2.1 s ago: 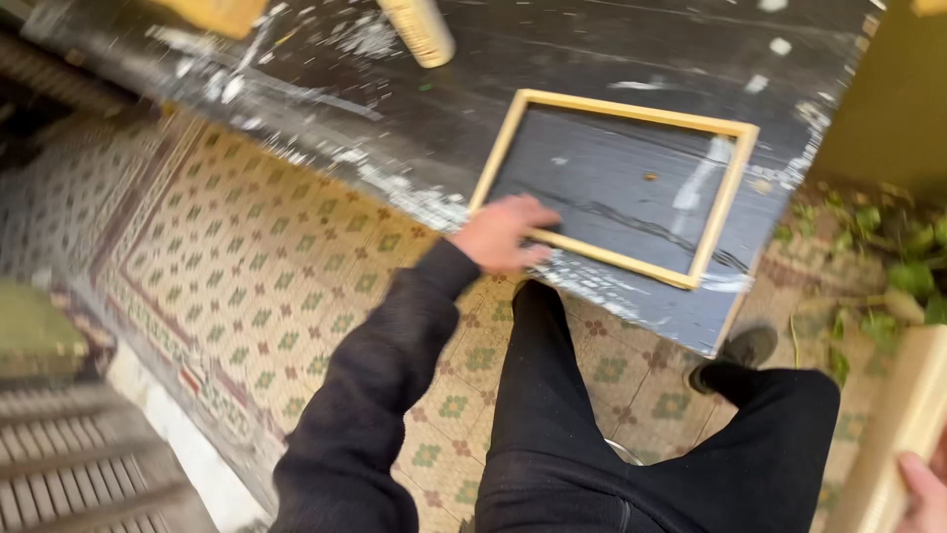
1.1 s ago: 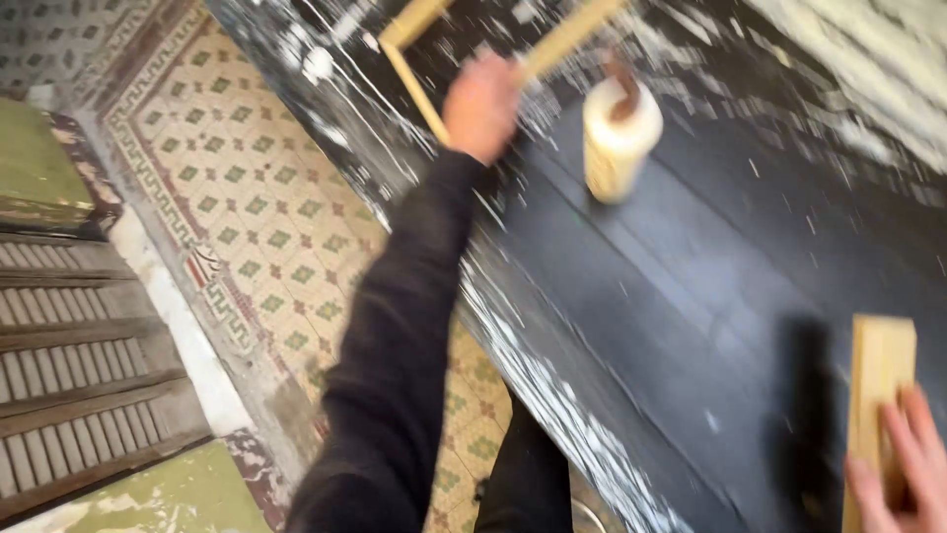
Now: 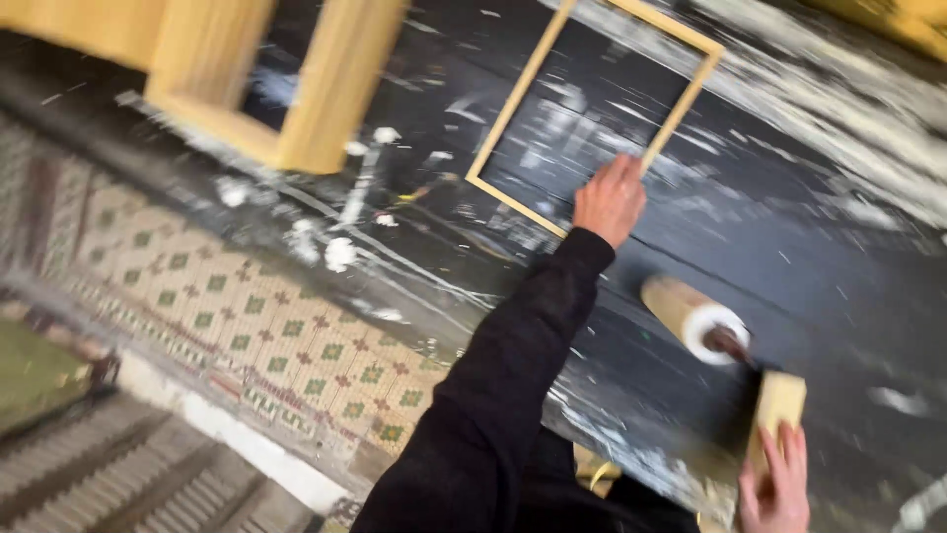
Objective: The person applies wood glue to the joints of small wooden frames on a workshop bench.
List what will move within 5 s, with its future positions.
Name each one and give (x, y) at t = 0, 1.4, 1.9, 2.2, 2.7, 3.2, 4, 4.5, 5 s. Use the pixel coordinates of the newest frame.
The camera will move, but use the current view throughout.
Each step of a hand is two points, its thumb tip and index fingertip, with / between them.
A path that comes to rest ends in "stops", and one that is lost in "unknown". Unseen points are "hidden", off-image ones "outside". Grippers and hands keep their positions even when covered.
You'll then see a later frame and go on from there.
thin rectangular wooden frame: (595, 118) (528, 103) (528, 103) (528, 103) (528, 103) (528, 103) (528, 103) hidden hidden
white glue bottle with brown nozzle: (695, 318) (695, 318) (695, 318) (695, 318) (695, 318) (695, 318) (625, 220) (634, 260) outside
flat wooden block: (774, 437) (724, 398) (724, 398) (724, 398) (748, 352) (797, 367) (806, 353) stops
stack of wooden frames: (274, 74) (311, 112) (332, 176) (379, 229) (466, 259) (427, 246) stops
thin rectangular wooden frame: hidden hidden hidden hidden hidden hidden hidden (492, 333) (673, 467)
left hand: (636, 187)/(636, 164) (347, 129)/(349, 145) (397, 257)/(409, 251) (478, 315)/(489, 306) (574, 284)/(580, 274) (508, 284)/(495, 244) (573, 303)/(564, 279) (554, 333)/(547, 312) outside
right hand: (746, 464)/(765, 432) (680, 470)/(680, 457) (552, 405)/(546, 383) (588, 413)/(585, 391) (709, 383)/(761, 352) (772, 400)/(798, 375) (650, 203)/(600, 240) (611, 246)/(618, 211) outside

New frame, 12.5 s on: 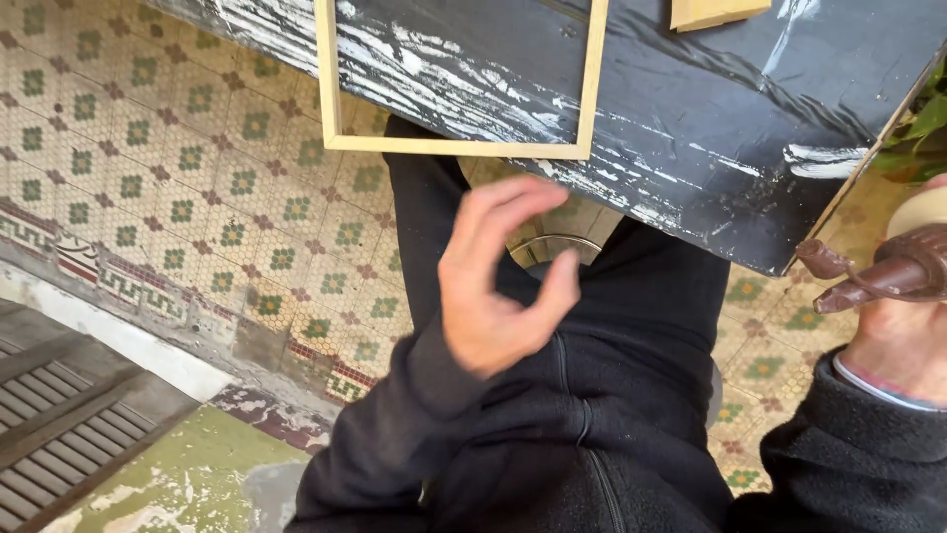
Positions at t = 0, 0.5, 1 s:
left hand: (572, 265)/(557, 203) (573, 243)/(590, 191) (589, 103)/(555, 36)

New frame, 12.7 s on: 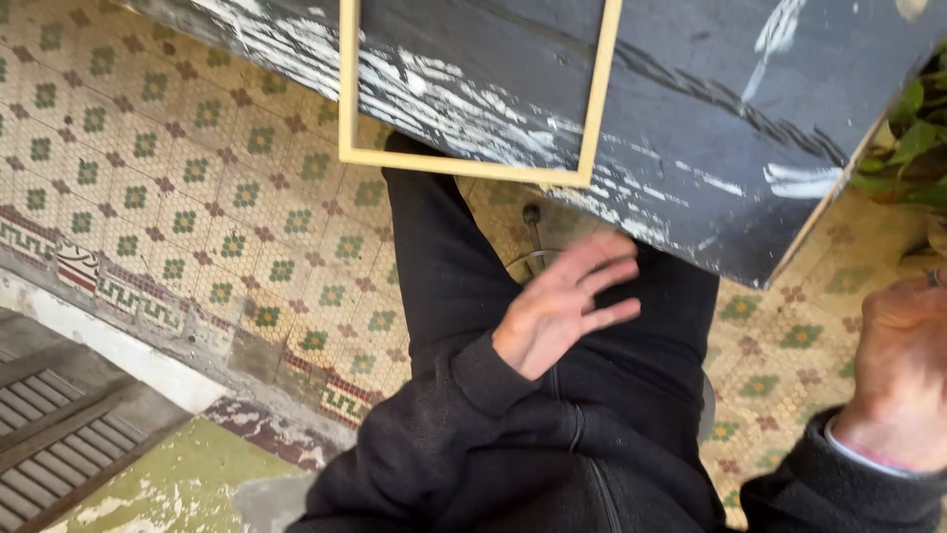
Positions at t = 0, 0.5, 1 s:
left hand: (573, 296)/(597, 234) (597, 253)/(600, 265) (739, 230)/(696, 268)

